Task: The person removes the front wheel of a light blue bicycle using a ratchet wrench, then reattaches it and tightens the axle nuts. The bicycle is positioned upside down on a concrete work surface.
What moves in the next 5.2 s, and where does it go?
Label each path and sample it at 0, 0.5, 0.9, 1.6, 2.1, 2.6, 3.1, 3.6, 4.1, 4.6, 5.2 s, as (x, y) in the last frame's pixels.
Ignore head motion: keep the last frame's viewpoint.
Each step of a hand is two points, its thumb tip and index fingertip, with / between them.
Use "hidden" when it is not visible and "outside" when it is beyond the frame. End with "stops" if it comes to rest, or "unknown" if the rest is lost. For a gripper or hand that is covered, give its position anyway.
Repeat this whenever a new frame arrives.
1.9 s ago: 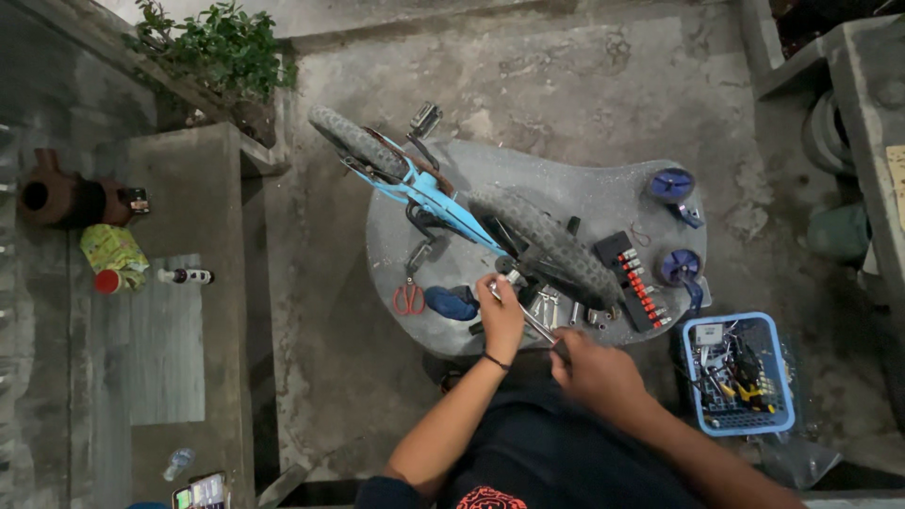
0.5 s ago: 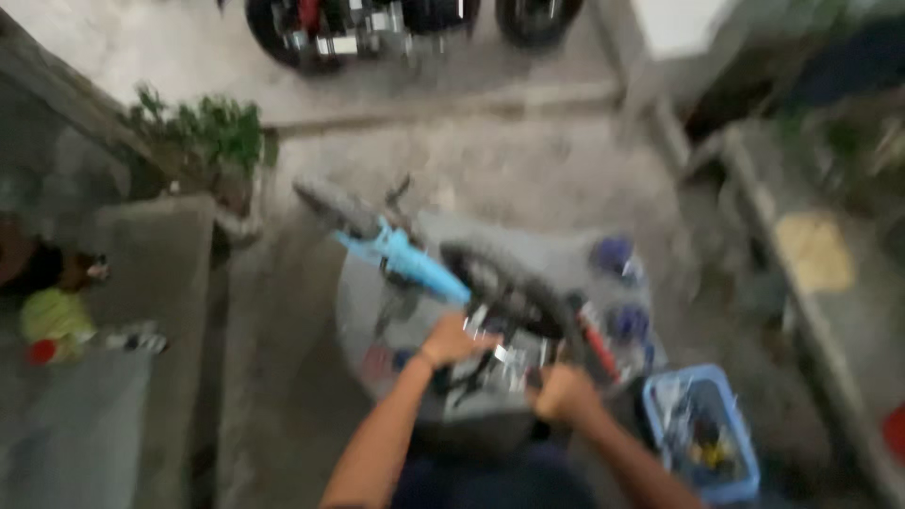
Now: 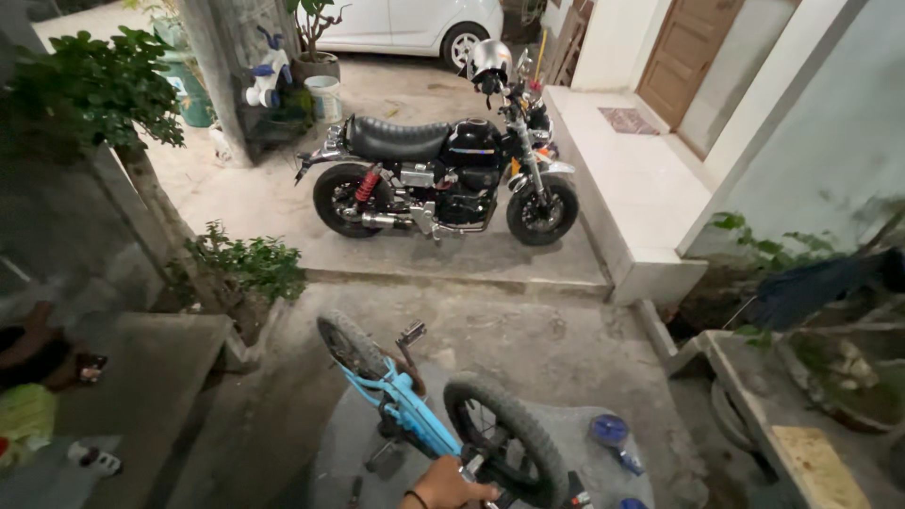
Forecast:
chrome ratchet wrench with red and black handle: (488, 495) (504, 480) (510, 479) outside outside (511, 500) (507, 482) (508, 487) (507, 488) stops
left hand: (489, 493)/(473, 489) (495, 464)/(479, 463) (503, 465)/(485, 451) (509, 493)/(485, 479) (510, 499)/(486, 482) (507, 481)/(481, 455) (481, 443)/(483, 451) (489, 449)/(482, 453) (487, 446)/(478, 445) (496, 461)/(489, 471) (493, 465)/(485, 463)
right hand: (523, 482)/(533, 477) outside outside outside outside outside outside/(533, 491) outside/(544, 508) outside outside outside

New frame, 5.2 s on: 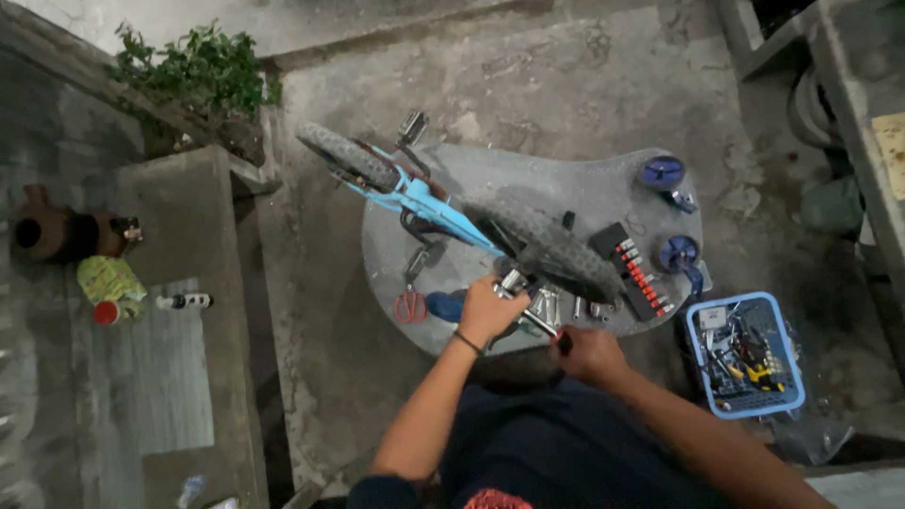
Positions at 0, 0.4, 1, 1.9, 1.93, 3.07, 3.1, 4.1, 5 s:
chrome ratchet wrench with red and black handle: (533, 318) (533, 323) (530, 321) (532, 315) (533, 315) (535, 320) (536, 320) (562, 358) (633, 252)
left hand: (523, 297)/(514, 294) (525, 299)/(510, 295) (529, 300)/(509, 289) (498, 265)/(510, 280) (498, 265)/(511, 281) (506, 274)/(503, 281) (506, 275)/(503, 281) (511, 333)/(518, 325) (509, 288)/(499, 280)
right hand: (553, 347)/(559, 339) (549, 352)/(555, 342) (542, 346)/(549, 331) (549, 349)/(565, 335) (549, 349)/(566, 335) (552, 353)/(563, 342) (552, 353)/(562, 343) (590, 383)/(586, 361) (653, 285)/(639, 294)

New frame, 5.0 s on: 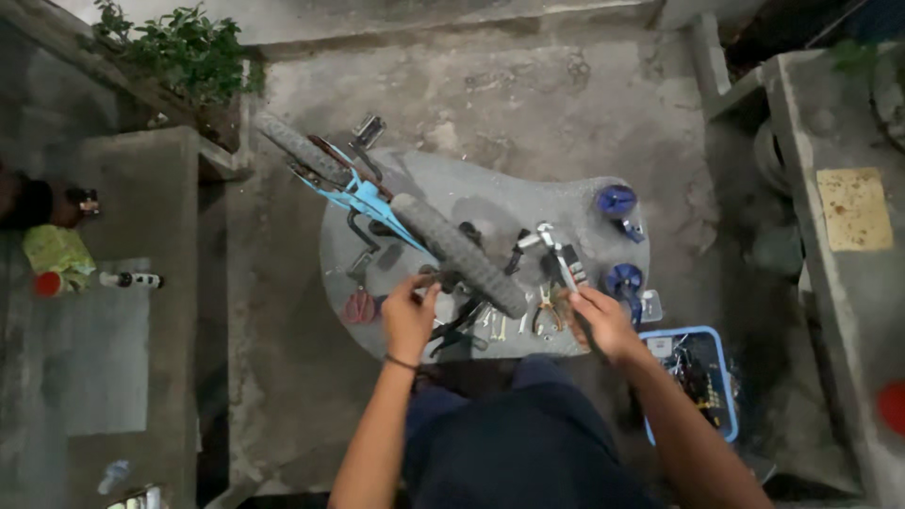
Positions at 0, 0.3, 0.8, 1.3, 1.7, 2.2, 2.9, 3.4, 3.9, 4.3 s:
chrome ratchet wrench with red and black handle: (561, 263) (533, 238) (534, 238) (536, 233) (527, 244) (540, 239) (546, 230) (553, 232) (542, 239) (544, 236)
small light blue bicycle: (396, 222) (396, 222) (396, 222) (396, 222) (396, 222) (432, 215) (423, 213) (439, 216) (439, 214) (433, 209)
left hand: (437, 288)/(428, 279) (443, 288)/(433, 277) (453, 295)/(447, 287) (453, 290)/(439, 276) (448, 282)/(414, 255) (566, 274)/(458, 250) (567, 293)/(517, 262) (459, 248)/(437, 225) (516, 197)/(513, 223) (522, 205)/(519, 232)
right hand: (575, 296)/(563, 304) (551, 261)/(538, 269) (551, 257)/(539, 261) (559, 257)/(549, 265) (545, 267)/(535, 265) (552, 260)/(548, 263) (564, 255)/(567, 260) (574, 251)/(572, 273) (558, 251)/(559, 268) (561, 249)/(570, 271)

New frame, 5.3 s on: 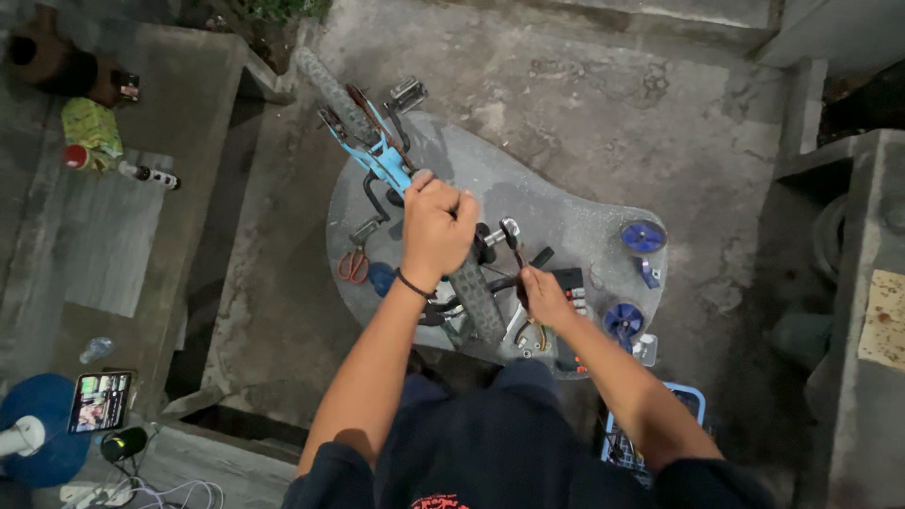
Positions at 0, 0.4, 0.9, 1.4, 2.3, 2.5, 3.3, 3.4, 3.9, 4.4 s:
chrome ratchet wrench with red and black handle: (518, 253) (513, 243) (517, 242) (517, 247) (516, 251) (517, 250) (513, 251) (513, 255) (520, 253) (528, 321)
left hand: (471, 196)/(460, 222) (477, 207)/(465, 231) (467, 222)/(471, 237) (449, 270)/(436, 233) (445, 242)/(445, 223) (446, 240)/(446, 223) (452, 245)/(445, 228) (451, 245)/(444, 228) (446, 244)/(445, 224) (421, 339)/(424, 275)
right hand: (523, 271)/(521, 290) (523, 261)/(525, 287) (525, 260)/(525, 293) (521, 262)/(516, 281) (521, 266)/(519, 295) (523, 269)/(520, 306) (517, 272)/(515, 297) (519, 273)/(516, 297) (526, 273)/(521, 307) (515, 330)/(503, 349)

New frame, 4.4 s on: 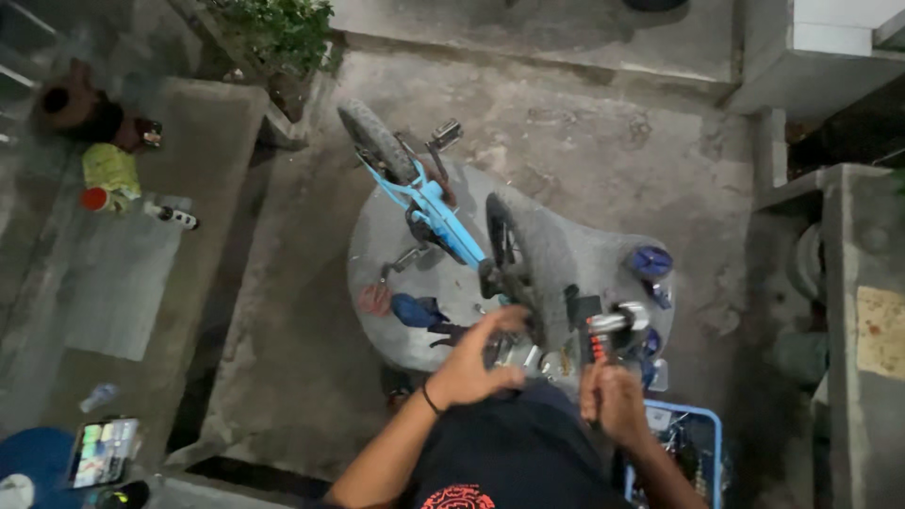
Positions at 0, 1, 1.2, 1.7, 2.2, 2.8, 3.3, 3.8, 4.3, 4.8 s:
chrome ratchet wrench with red and black handle: (611, 351) (367, 336) (372, 337) (381, 336) (409, 347) (437, 405) (418, 405) (464, 288) (450, 284) (458, 282)
left hand: (524, 371)/(516, 308) (358, 312)/(374, 324) (371, 310)/(382, 336) (384, 312)/(393, 330) (407, 325)/(416, 340) (426, 385)/(441, 394) (415, 383)/(430, 394) (479, 274)/(478, 268) (458, 263)/(463, 261) (475, 267)/(473, 280)
right hand: (600, 361)/(587, 382) (555, 453)/(567, 455) (557, 436)/(566, 434) (554, 397)/(555, 387) (568, 393)/(567, 377) (601, 332)/(599, 304) (549, 322)/(561, 306) (534, 301)/(547, 295) (538, 355)/(541, 328) (558, 319)/(589, 284)

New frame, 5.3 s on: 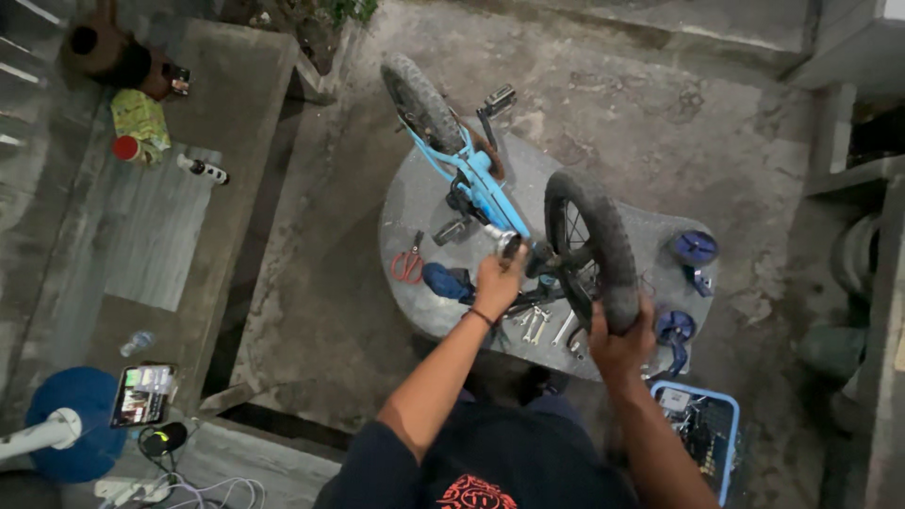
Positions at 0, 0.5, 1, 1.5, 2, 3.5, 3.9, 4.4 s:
chrome ratchet wrench with red and black handle: (502, 264) (394, 310) (380, 338) (411, 307) (506, 308) (476, 276) (476, 295) (476, 295)
left hand: (524, 249)/(516, 271) (400, 282)/(408, 284) (385, 308)/(393, 302) (417, 284)/(416, 299) (509, 317)/(504, 305) (378, 281)/(378, 275) (397, 254)/(398, 247) (469, 189)/(457, 175)
right hand: (598, 304)/(639, 290) (610, 304)/(641, 273) (647, 271)/(677, 238) (644, 281)/(664, 261) (560, 340)/(564, 310) (469, 259)/(476, 255) (488, 281)/(503, 274) (612, 331)/(638, 327)

